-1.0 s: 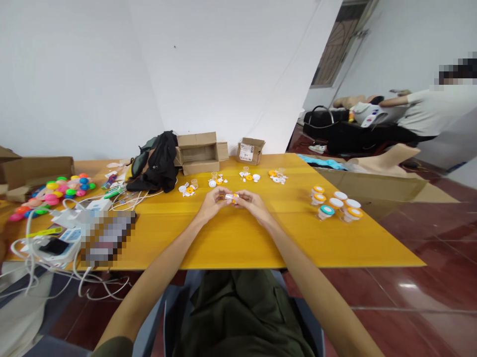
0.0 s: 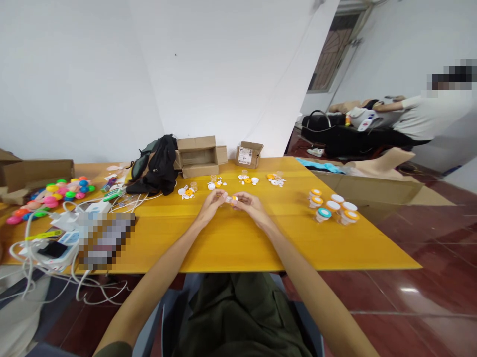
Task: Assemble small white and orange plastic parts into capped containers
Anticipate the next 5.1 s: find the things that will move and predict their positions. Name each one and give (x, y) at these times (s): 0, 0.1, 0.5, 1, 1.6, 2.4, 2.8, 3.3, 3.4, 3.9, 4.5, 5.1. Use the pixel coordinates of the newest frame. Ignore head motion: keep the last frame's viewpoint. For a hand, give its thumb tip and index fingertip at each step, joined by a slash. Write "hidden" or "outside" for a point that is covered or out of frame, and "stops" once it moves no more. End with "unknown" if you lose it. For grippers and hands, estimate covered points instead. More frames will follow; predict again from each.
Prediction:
left hand: (228, 195)/(226, 198) (227, 193)/(225, 203) (231, 199)/(228, 199) (230, 196)/(226, 202) (234, 204)/(230, 198) (232, 198)/(229, 200) (232, 199)/(230, 200) (233, 201)/(230, 199) (233, 202)/(229, 195) (234, 209)/(233, 200) stops
right hand: (231, 203)/(232, 199) (231, 203)/(232, 199) (231, 202)/(233, 199) (229, 205)/(232, 199) (233, 198)/(232, 201) (232, 199)/(232, 201) (232, 199)/(232, 200) (232, 199)/(232, 200) (232, 199)/(232, 199) (230, 202)/(230, 202) (230, 203)/(229, 204) (232, 197)/(235, 212)

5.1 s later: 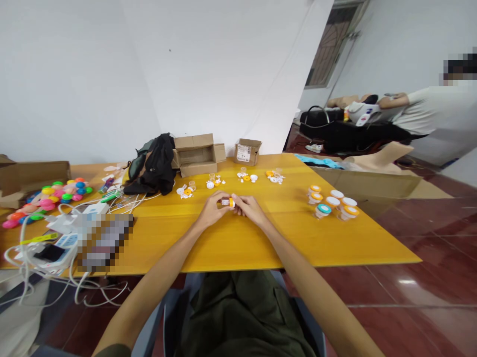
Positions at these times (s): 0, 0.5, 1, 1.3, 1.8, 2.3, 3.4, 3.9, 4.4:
right hand: (230, 196)/(234, 211) (228, 202)/(228, 202) (230, 197)/(234, 211) (232, 194)/(234, 209) (229, 200)/(228, 203) (230, 197)/(234, 210) (230, 198)/(233, 211) (231, 196)/(229, 203) (229, 199)/(232, 209)

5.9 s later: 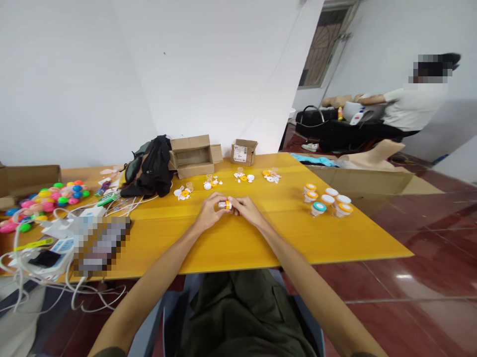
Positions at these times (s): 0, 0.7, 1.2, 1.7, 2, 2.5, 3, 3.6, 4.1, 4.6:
small capped container with orange ring: (226, 205) (225, 204) (226, 204) (238, 203) (292, 214) (332, 214) stops
right hand: (227, 198)/(230, 212) (225, 202)/(225, 206) (226, 198)/(229, 210) (235, 208)/(237, 202) (287, 217)/(293, 210) (322, 213)/(331, 209) (284, 200)/(284, 193) (238, 184)/(244, 174) (270, 165)/(279, 160) (259, 172)/(263, 173)

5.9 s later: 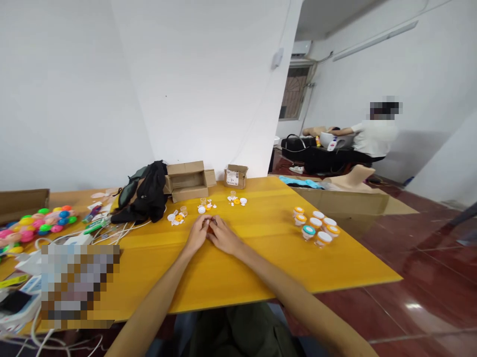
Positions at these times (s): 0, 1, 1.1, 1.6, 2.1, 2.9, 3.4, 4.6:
bunch of small white and orange plastic parts: (209, 228) (221, 234) (221, 234) (220, 234) (219, 232) (223, 232) stops
left hand: (207, 221)/(212, 220) (213, 229)/(218, 224) (215, 231)/(218, 225) (211, 228)/(218, 228) (218, 235)/(219, 234) (214, 237)/(222, 230) (202, 234)/(210, 225) (216, 236)/(222, 236)
right hand: (205, 235)/(202, 227) (222, 220)/(218, 214) (223, 220)/(219, 213) (223, 228)/(220, 228) (225, 225)/(224, 228) (226, 221)/(223, 218) (231, 219)/(230, 216) (220, 239)/(223, 235)

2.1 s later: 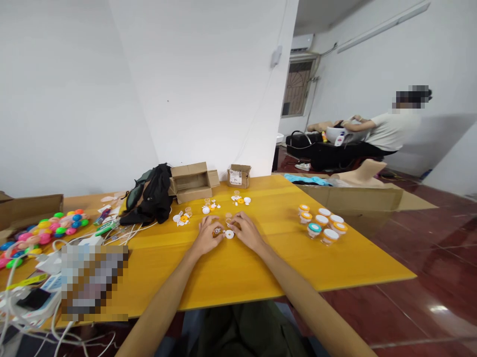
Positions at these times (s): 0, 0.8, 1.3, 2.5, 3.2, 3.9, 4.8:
round white plastic cap: (230, 234) (230, 234) (230, 234) (229, 235) (227, 238) (235, 222) (234, 223)
left hand: (223, 235)/(224, 233) (219, 236)/(227, 229) (207, 234)/(214, 225) (221, 236)/(227, 236) (224, 235)/(228, 241) (223, 230)/(228, 234) (217, 236)/(221, 235)
right hand: (230, 225)/(229, 227) (231, 221)/(228, 217) (236, 219)/(234, 215) (225, 239)/(228, 235) (224, 243)/(228, 239) (233, 225)/(233, 222) (231, 225)/(232, 221)

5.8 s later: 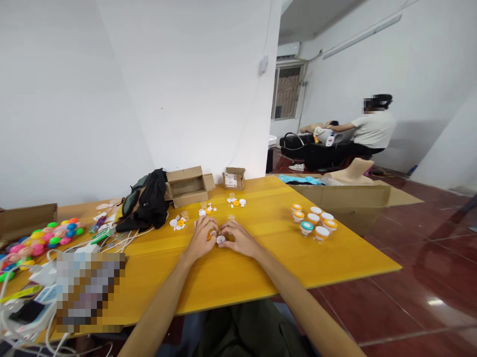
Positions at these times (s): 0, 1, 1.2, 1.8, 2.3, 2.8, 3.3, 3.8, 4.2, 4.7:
left hand: (213, 235)/(218, 235) (212, 235)/(218, 237) (208, 232)/(215, 231) (217, 239)/(220, 237) (221, 244)/(221, 241) (221, 244)/(222, 242) (222, 244)/(223, 242) (224, 246)/(224, 239) stops
right hand: (218, 246)/(218, 239) (227, 232)/(226, 234) (230, 231)/(228, 234) (231, 231)/(228, 236) (224, 234)/(225, 238) (223, 239)/(222, 243) (223, 239)/(222, 243) (228, 228)/(226, 232) (227, 232)/(222, 237) (221, 234)/(216, 238)

